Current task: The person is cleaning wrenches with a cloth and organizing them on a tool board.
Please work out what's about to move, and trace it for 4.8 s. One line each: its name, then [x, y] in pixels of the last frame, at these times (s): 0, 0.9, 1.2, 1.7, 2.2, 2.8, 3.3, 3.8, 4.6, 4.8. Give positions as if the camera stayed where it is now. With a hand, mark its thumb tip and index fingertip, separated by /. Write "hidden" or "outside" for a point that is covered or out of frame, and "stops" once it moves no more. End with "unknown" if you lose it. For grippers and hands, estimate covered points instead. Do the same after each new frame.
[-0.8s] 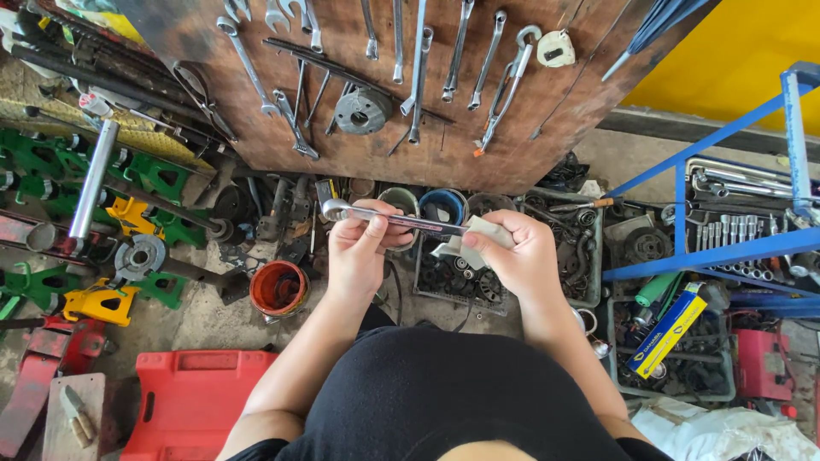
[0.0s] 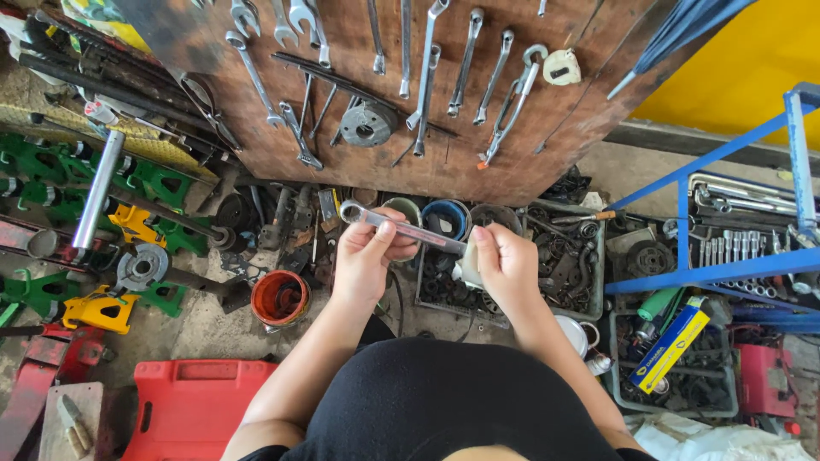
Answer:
silver combination wrench: [416, 232] [319, 192] [299, 177] [292, 163] [290, 161] [333, 72] [390, 32] outside [318, 22] [317, 46]
white cleaning cloth: [470, 262] [350, 245] [307, 238] [305, 228] [308, 221] [326, 153] [363, 117] [384, 90] [326, 111] [331, 125]
left hand: [387, 223]/[398, 218] [305, 177]/[314, 176] [295, 166]/[303, 165] [287, 163]/[294, 150] [282, 153]/[287, 141] [293, 92]/[300, 49] [337, 43]/[359, 6] [355, 7]/outside [278, 34]/outside [280, 54]/[276, 22]
right hand: [478, 229]/[480, 248] [354, 224]/[353, 227] [319, 222]/[313, 218] [308, 211]/[306, 208] [310, 206]/[309, 211] [338, 131]/[334, 135] [378, 95]/[369, 93] [398, 67]/[392, 69] [336, 80]/[329, 86] [336, 97]/[331, 103]

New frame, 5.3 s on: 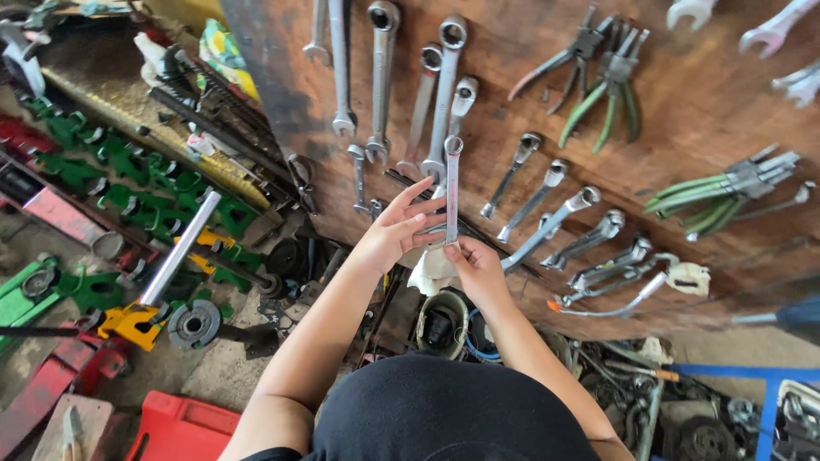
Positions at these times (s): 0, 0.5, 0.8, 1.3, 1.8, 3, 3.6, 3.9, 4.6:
silver combination wrench: [452, 196] [492, 195] [481, 191] [434, 168] [450, 84] [509, 83] outside outside outside
white cleaning cloth: [433, 270] [464, 263] [458, 259] [425, 244] [433, 178] [458, 172] [433, 64] outside outside
silver combination wrench: hidden hidden hidden hidden outside outside outside [355, 132] [349, 224]
left hand: [423, 215]/[430, 180] [463, 213]/[473, 181] [454, 209]/[463, 178] [411, 191]/[416, 158] [419, 99]/[424, 50] outside [372, 47]/[387, 59] [354, 198]/[366, 208] [341, 272]/[350, 275]
right hand: [449, 247]/[441, 248] [479, 245]/[473, 241] [472, 242]/[465, 239] [440, 218]/[431, 215] [453, 154]/[442, 148] [483, 155]/[480, 148] [464, 27]/[467, 17] outside outside

